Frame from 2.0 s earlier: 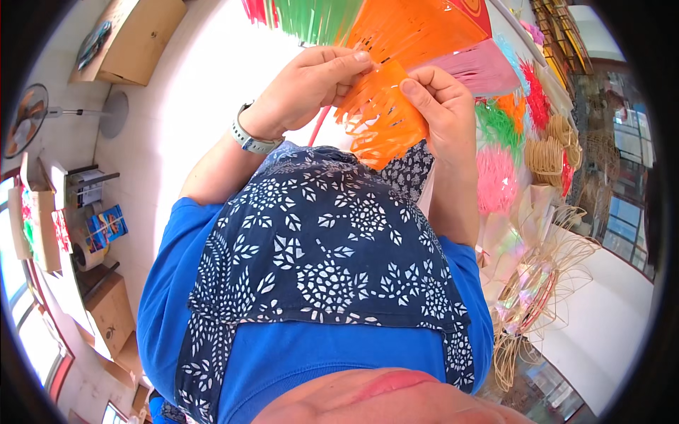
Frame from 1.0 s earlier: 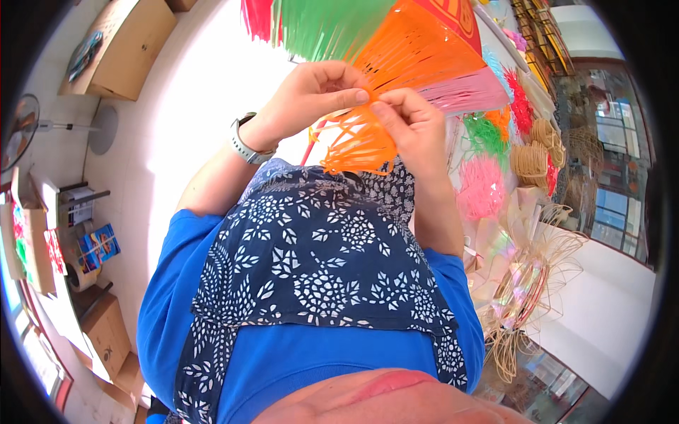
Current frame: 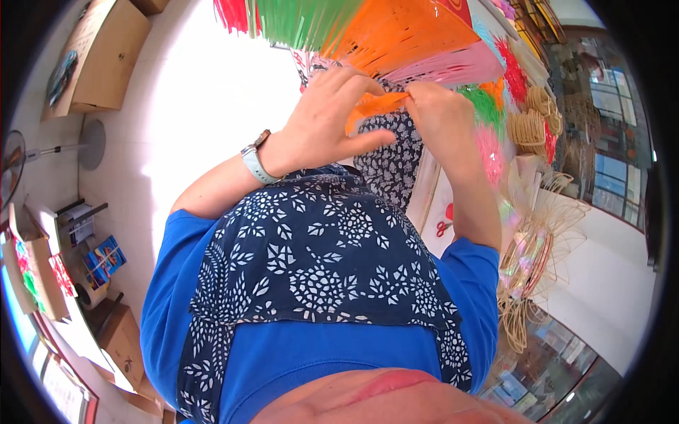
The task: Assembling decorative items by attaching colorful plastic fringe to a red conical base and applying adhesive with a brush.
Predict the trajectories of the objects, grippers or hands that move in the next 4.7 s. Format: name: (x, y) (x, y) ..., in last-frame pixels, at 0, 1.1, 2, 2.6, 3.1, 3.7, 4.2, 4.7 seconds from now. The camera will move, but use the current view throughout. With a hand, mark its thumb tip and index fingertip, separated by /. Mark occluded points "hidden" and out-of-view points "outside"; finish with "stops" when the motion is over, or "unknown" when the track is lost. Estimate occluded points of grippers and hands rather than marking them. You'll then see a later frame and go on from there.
orange plastic fringe strip: (379, 105) (407, 60) (408, 32) (410, 33) (411, 33) (402, 29) (400, 28) (397, 27)
left hand: (383, 133)/(380, 93) (372, 20)/(371, 17) outside outside outside stops
right hand: (416, 103)/(420, 100) (469, 66)/(468, 66) (487, 59)/(487, 58) (488, 58)/(490, 59) (484, 56)/(487, 58) (477, 46)/(479, 50) (474, 43)/(478, 49) (470, 47)/(478, 47)

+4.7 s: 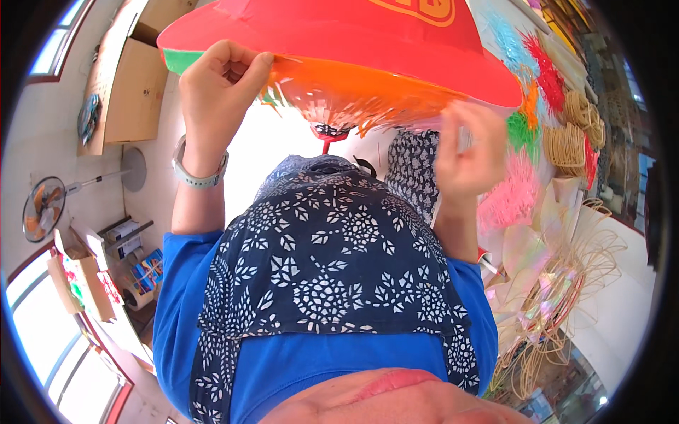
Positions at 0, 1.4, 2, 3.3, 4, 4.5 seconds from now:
pink plastic fringe strip: hidden hidden hidden (544, 168) (576, 207) (510, 247)
left hand: (268, 56)/(258, 64) (267, 57)/(247, 72) (256, 113)/(252, 136) (407, 185)/(400, 184) (537, 218)/(542, 202) (506, 246)/(508, 230)
right hand: (445, 107)/(455, 107) (444, 107)/(440, 90) (464, 134)/(475, 126) (576, 155)/(577, 154) (590, 204)/(590, 196) (567, 236)/(570, 224)

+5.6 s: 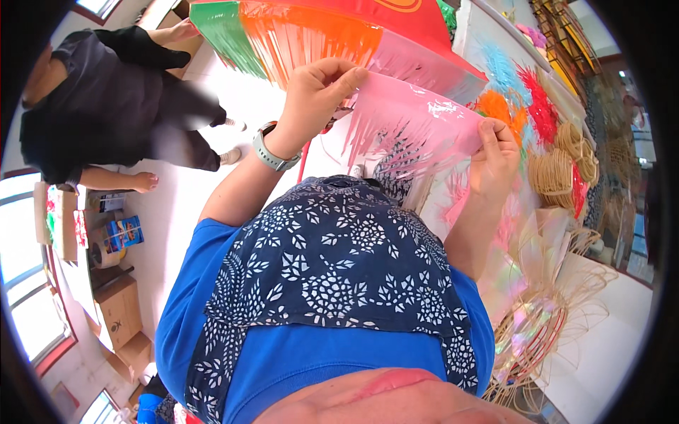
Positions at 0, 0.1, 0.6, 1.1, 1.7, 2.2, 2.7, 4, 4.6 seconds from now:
pink plastic fringe strip: (412, 122) (411, 109) (412, 74) (414, 73) (417, 72) (410, 70) (410, 70) (401, 69) (375, 69)
left hand: (362, 75)/(361, 82) (364, 62)/(363, 69) (369, 43)/(362, 45) (370, 42)/(362, 47) (373, 38)/(363, 46) stops
right hand: (485, 123)/(484, 119) (481, 112)/(479, 110) (467, 91)/(469, 91) (467, 88)/(468, 89) (465, 88)/(467, 88) (458, 85)/(461, 87) (456, 76)/(457, 82) (442, 82)/(446, 66) (388, 60)/(390, 37)

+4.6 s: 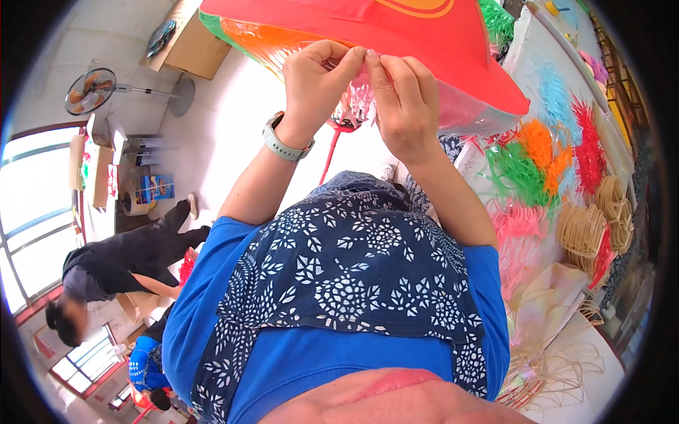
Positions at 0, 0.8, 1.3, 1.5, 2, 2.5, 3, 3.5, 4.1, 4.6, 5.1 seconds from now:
pink plastic fringe strip: (363, 93) (403, 90) (424, 96) (408, 89) stops
light blue plastic fringe strip: hidden hidden hidden hidden hidden (550, 97) (614, 114) (465, 290) (415, 268) (443, 179) (490, 140)
left hand: (361, 52)/(357, 58) (348, 49)/(341, 67) (319, 60)/(319, 67) (274, 95)/(271, 103) (276, 164)/(266, 171) (269, 184)/(262, 189) (338, 155)/(336, 150) (467, 265)/(501, 241) (397, 252)/(415, 236) (402, 130)/(405, 121) (461, 122)/(456, 115)
right hand: (380, 83)/(378, 57) (447, 113)/(450, 96) (486, 132)/(493, 122) (543, 144)/(545, 145) (551, 112)/(554, 108) (552, 108)/(551, 110) unknown

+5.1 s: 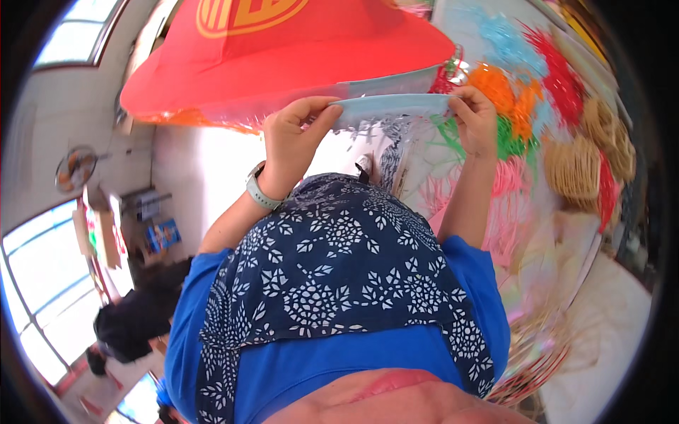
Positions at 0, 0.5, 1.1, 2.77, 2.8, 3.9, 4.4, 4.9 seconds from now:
light blue plastic fringe strip: (390, 110) (390, 106) (390, 101) (372, 98) (374, 98) (370, 97) (361, 98) (371, 97)
left hand: (334, 110)/(331, 104) (344, 98)/(339, 102) (347, 91)/(336, 101) (335, 90)/(327, 104) stops
right hand: (450, 101)/(452, 94) (455, 95)/(455, 87) (454, 91)/(454, 83) (434, 73)/(437, 74) (434, 73)/(436, 73) (409, 94)/(412, 85) (395, 88)/(395, 78) (431, 80)/(431, 70)

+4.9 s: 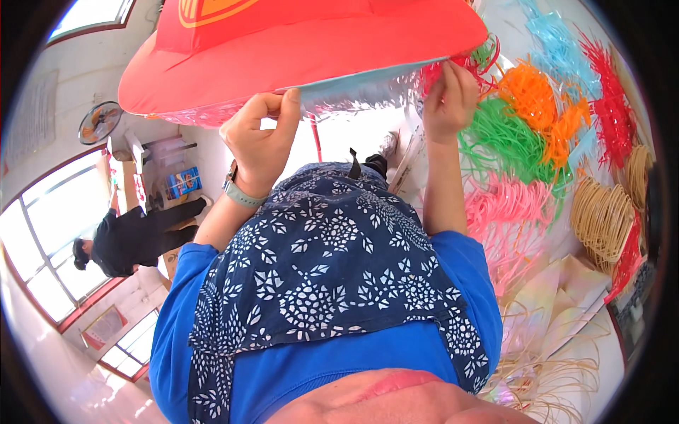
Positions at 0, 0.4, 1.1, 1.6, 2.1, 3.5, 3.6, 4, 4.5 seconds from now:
light blue plastic fringe strip: (366, 87) (390, 76) (368, 88) (397, 76) (372, 98) stops
left hand: (294, 93)/(287, 107) (301, 90)/(290, 108) (292, 89)/(285, 113) (268, 137)/(272, 142) (258, 176)/(263, 175) (395, 304)/(408, 308) (400, 306)/(410, 309) (414, 305)/(422, 305) (385, 277)/(380, 270)
right hand: (440, 75)/(440, 63) (332, 103)/(322, 91) (440, 73)/(438, 61) (315, 109)/(305, 96) (325, 161)/(329, 163) (405, 293)/(410, 297) (403, 293)/(406, 295) (396, 301)/(400, 298) (397, 306)/(396, 299)

